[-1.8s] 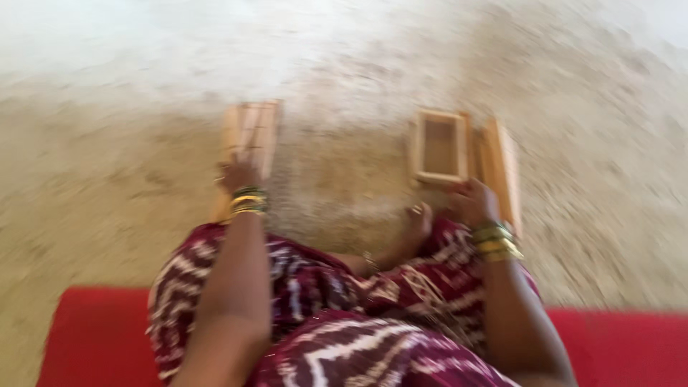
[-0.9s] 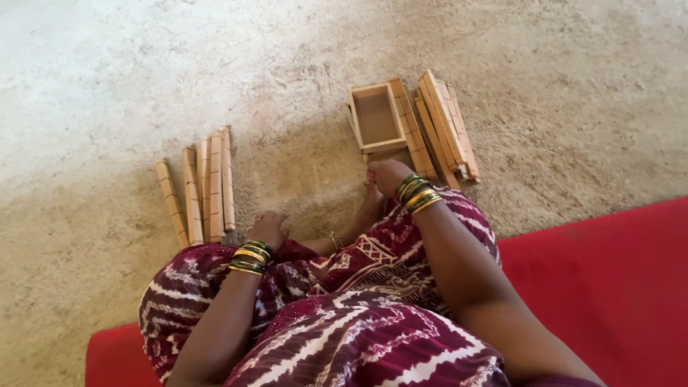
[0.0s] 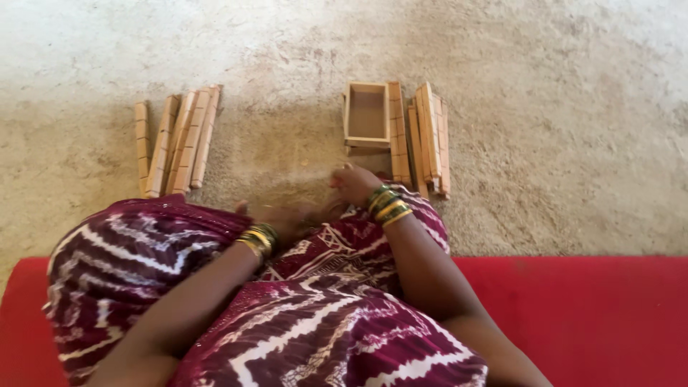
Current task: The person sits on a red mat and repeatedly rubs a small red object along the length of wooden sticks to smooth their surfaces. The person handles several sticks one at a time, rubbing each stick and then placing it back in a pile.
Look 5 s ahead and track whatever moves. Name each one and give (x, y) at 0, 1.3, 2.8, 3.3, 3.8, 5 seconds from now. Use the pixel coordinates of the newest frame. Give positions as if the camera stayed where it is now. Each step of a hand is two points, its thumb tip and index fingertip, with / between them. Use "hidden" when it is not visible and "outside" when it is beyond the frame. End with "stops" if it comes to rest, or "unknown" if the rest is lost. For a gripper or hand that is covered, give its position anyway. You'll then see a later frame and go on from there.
notched wooden stick: (430, 131) (419, 124) (259, 155) (237, 151) (251, 137) (263, 150)
left hand: (318, 226)/(317, 220) (296, 215)/(293, 213) (269, 144)/(280, 150) (243, 136)/(251, 142) (247, 127)/(246, 149) (248, 131)/(252, 146)
right hand: (335, 186)/(333, 183) (380, 141)/(395, 144) (304, 147)/(302, 152) (273, 177)/(259, 164) (267, 195)/(282, 195) (280, 190)/(285, 183)

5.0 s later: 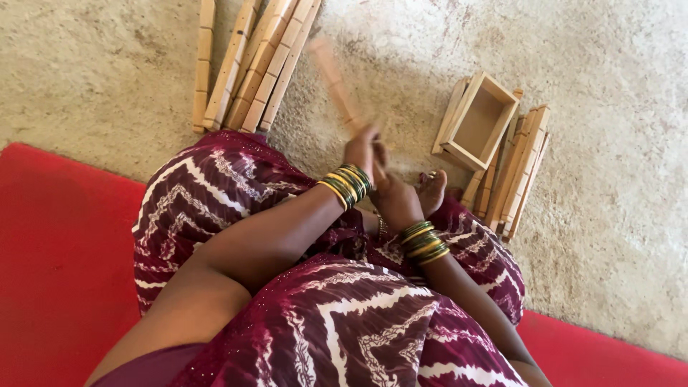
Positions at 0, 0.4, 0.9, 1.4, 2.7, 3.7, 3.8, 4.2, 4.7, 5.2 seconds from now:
notched wooden stick: (351, 116) (356, 115) (375, 118) (375, 117) (380, 141) (381, 171) (380, 171) (379, 177) (374, 185) (373, 182)
small red sandpaper piece: hidden hidden hidden hidden hidden hidden (429, 166) (427, 164) (415, 164) (412, 165)
left hand: (379, 121)/(375, 140) (381, 124)/(380, 137) (404, 138)/(385, 158) (407, 144)/(388, 152) (397, 123)/(397, 137) (401, 152)/(400, 168) (395, 158)/(398, 172) (402, 168)/(405, 176) (393, 170)/(393, 181) (393, 171)/(392, 182)
right hand: (371, 188)/(379, 183) (380, 194)/(386, 191) (376, 202)/(383, 215) (403, 183)/(379, 198) (402, 178)/(400, 184) (427, 162)/(427, 169) (427, 167)/(426, 160) (418, 160)/(422, 153) (408, 166)/(415, 173) (408, 171)/(411, 174)

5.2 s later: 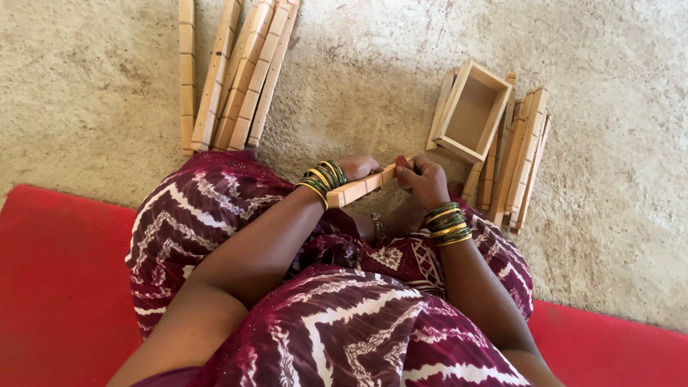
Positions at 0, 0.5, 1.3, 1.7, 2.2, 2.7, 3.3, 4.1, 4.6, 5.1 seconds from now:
notched wooden stick: (365, 185) (366, 184) (368, 182) (371, 181) (371, 184) (370, 182) (373, 184) (371, 185) (362, 168) (361, 149)
small red sandpaper piece: (403, 163) (402, 169) (399, 182) (387, 192) (386, 188) (370, 187) (389, 175) (409, 163) (401, 157) hidden
left hand: (383, 172)/(384, 182) (383, 169)/(386, 183) (383, 168)/(398, 174) (387, 166)/(397, 172) (385, 168)/(393, 173) (390, 172)/(400, 177) (393, 174)/(400, 171) (388, 171)/(391, 188) (366, 136)/(376, 145) (376, 123)/(392, 134)
right hand: (400, 169)/(404, 173) (397, 174)/(401, 174) (395, 175)/(396, 175) (382, 183)/(383, 177) (383, 179)/(384, 178) (367, 192)/(368, 189) (345, 206)/(346, 206) (407, 169)/(418, 168) (400, 157)/(400, 153) (400, 149)/(401, 150)

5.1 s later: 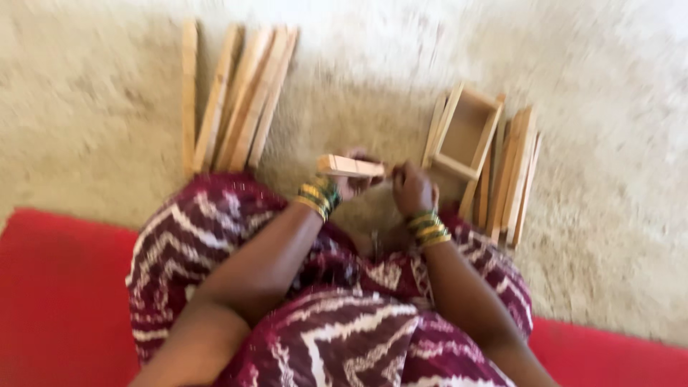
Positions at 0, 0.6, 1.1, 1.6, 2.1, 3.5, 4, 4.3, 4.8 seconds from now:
notched wooden stick: (357, 169) (333, 133) (346, 139) (338, 136) (334, 145) (344, 137) (349, 165) (348, 152) (414, 164)
left hand: (371, 143)/(387, 154) (347, 125)/(358, 147) (357, 124)/(361, 149) (349, 119)/(342, 138) (345, 126)/(343, 142) (364, 127)/(361, 135) (348, 137)/(354, 146) (347, 130)/(347, 134) (403, 180)/(407, 160)
right hand: (395, 168)/(396, 169) (372, 188)/(373, 165) (371, 197)/(376, 193) (353, 208)/(361, 201) (355, 205)/(364, 200) (361, 207)/(370, 202) (357, 227)/(353, 202) (389, 186)/(374, 185) (437, 153)/(449, 139)

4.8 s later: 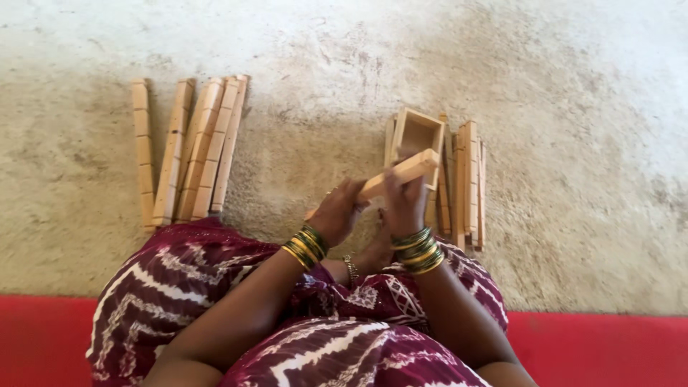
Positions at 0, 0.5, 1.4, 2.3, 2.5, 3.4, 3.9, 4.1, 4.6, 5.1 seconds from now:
notched wooden stick: (374, 186) (240, 121) (202, 146) stops
notched wooden stick: (471, 181) (471, 181) (471, 181) (466, 182) (470, 189) (296, 227) (309, 178) (296, 200) (306, 212) (299, 190)
left hand: (365, 203)/(366, 183) (242, 110)/(240, 103) (322, 221)/(326, 197) (357, 291)/(375, 279) (356, 296)/(362, 283) (213, 175)/(221, 177) (201, 142)/(215, 143) (209, 158)/(222, 158) (261, 179)/(261, 171) (179, 159)/(200, 170)
right hand: (391, 173)/(400, 159) (428, 197)/(416, 205) (393, 227)/(391, 216) (462, 214)/(465, 221) (477, 215)/(469, 219) (361, 235)/(361, 231) (359, 214)/(366, 210) (352, 218)/(358, 215) (277, 212)/(286, 195) (343, 210)/(347, 201)

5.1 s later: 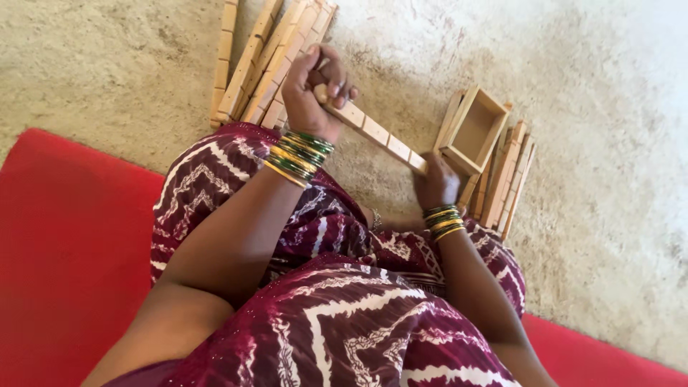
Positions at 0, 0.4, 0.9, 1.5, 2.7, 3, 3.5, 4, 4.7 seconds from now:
notched wooden stick: (374, 131) (373, 151) (394, 157) (381, 148) (380, 152) (378, 151) (348, 116) (385, 152) (394, 210)
left hand: (314, 51)/(331, 68) (319, 73)/(332, 89) (374, 98)/(379, 86) (337, 64)/(359, 77) (359, 91)/(356, 114) (344, 65)/(333, 92) (356, 109)/(367, 124) (381, 122)/(395, 146) (415, 211)/(400, 195)
right hand: (411, 163)/(419, 155) (359, 150)/(369, 138) (417, 182)/(424, 177) (395, 184)/(399, 177) (359, 151)/(369, 134) (382, 197)/(383, 189) (392, 181)/(393, 157) (402, 194)/(390, 158) (466, 139)/(452, 148)

